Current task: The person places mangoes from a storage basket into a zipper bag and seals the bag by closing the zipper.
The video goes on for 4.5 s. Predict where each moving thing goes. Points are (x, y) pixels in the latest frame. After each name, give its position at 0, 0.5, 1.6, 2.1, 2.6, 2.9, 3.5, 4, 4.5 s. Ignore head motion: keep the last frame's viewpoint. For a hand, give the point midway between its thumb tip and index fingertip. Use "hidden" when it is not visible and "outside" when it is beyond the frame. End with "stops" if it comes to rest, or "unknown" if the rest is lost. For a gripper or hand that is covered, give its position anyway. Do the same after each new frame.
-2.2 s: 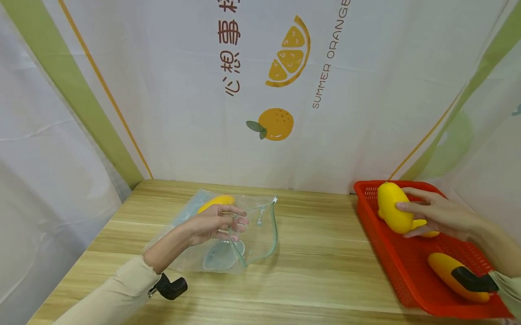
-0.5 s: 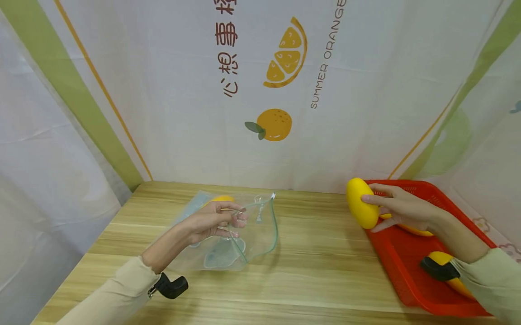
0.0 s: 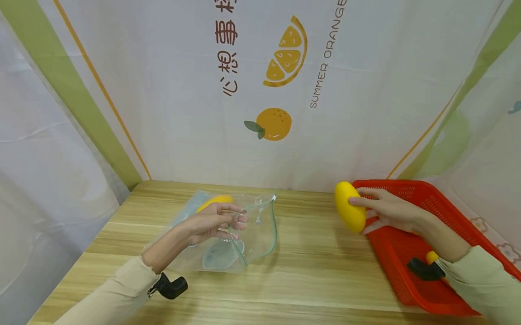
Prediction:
yellow mango: (350, 207) (338, 209) (314, 215) (302, 217) (295, 218) (291, 218) (284, 217) (281, 217) (244, 230)
left hand: (236, 218) (237, 218) (235, 214) (237, 213) (237, 211) (237, 211) (237, 209) (238, 208) (237, 205)
right hand: (345, 201) (333, 203) (308, 208) (297, 212) (289, 213) (284, 212) (279, 210) (274, 211) (274, 207)

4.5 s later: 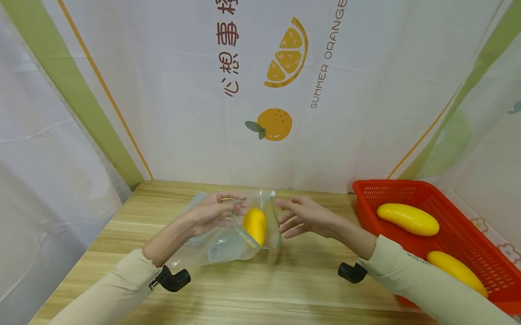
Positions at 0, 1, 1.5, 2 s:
left hand: (238, 205) (231, 208) (226, 202) (231, 206)
right hand: (274, 206) (322, 206) (350, 204) (361, 200)

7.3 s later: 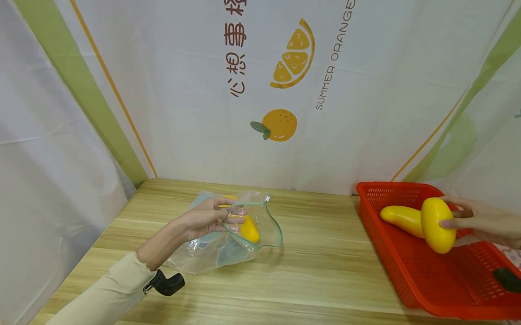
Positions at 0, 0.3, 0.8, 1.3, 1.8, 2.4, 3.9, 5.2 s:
yellow mango: (438, 225) (426, 219) (413, 211) (399, 206) (388, 202) (378, 202) (349, 203) (313, 206)
right hand: (434, 211) (426, 207) (413, 198) (401, 195) (389, 191) (380, 190) (343, 195) (309, 197)

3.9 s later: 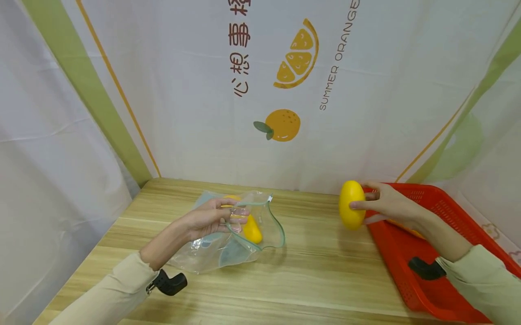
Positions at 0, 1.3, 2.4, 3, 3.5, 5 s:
clear zipper bag: (229, 232) (227, 232) (228, 231) (227, 231) (227, 230) (228, 222)
yellow mango: (353, 204) (316, 206) (287, 216) (280, 218) (274, 220) (246, 248)
left hand: (233, 211) (235, 208) (235, 207) (235, 207) (237, 204) (228, 189)
right hand: (347, 196) (312, 197) (282, 207) (274, 211) (267, 214) (332, 205)

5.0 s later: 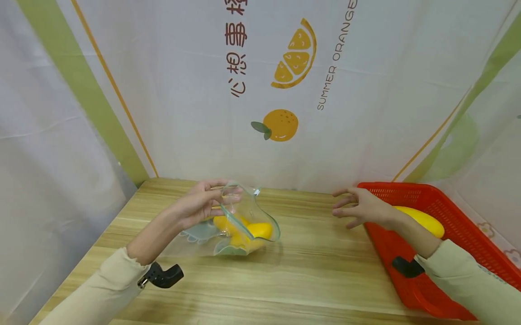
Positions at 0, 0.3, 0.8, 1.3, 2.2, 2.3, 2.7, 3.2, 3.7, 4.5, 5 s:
clear zipper bag: (225, 223) (226, 223) (227, 222) (229, 229) (229, 234) stops
left hand: (225, 190) (226, 189) (226, 186) (230, 197) (235, 211) stops
right hand: (330, 205) (341, 205) (358, 201) (384, 199) (400, 213) (400, 213) (401, 214) (398, 212) (404, 212) (405, 218) (404, 222)

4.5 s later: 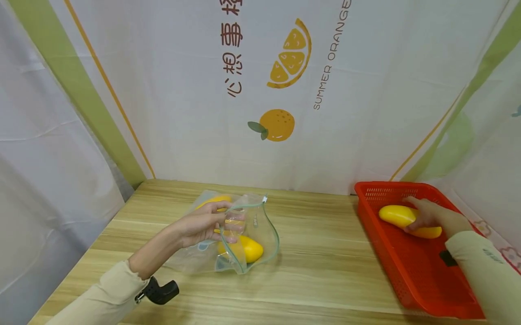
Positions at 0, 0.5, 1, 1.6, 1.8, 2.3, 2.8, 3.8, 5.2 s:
long yellow mango: (410, 221) (410, 222) (415, 221) (421, 219) (423, 219) (422, 217) (421, 214) (390, 203) (349, 208)

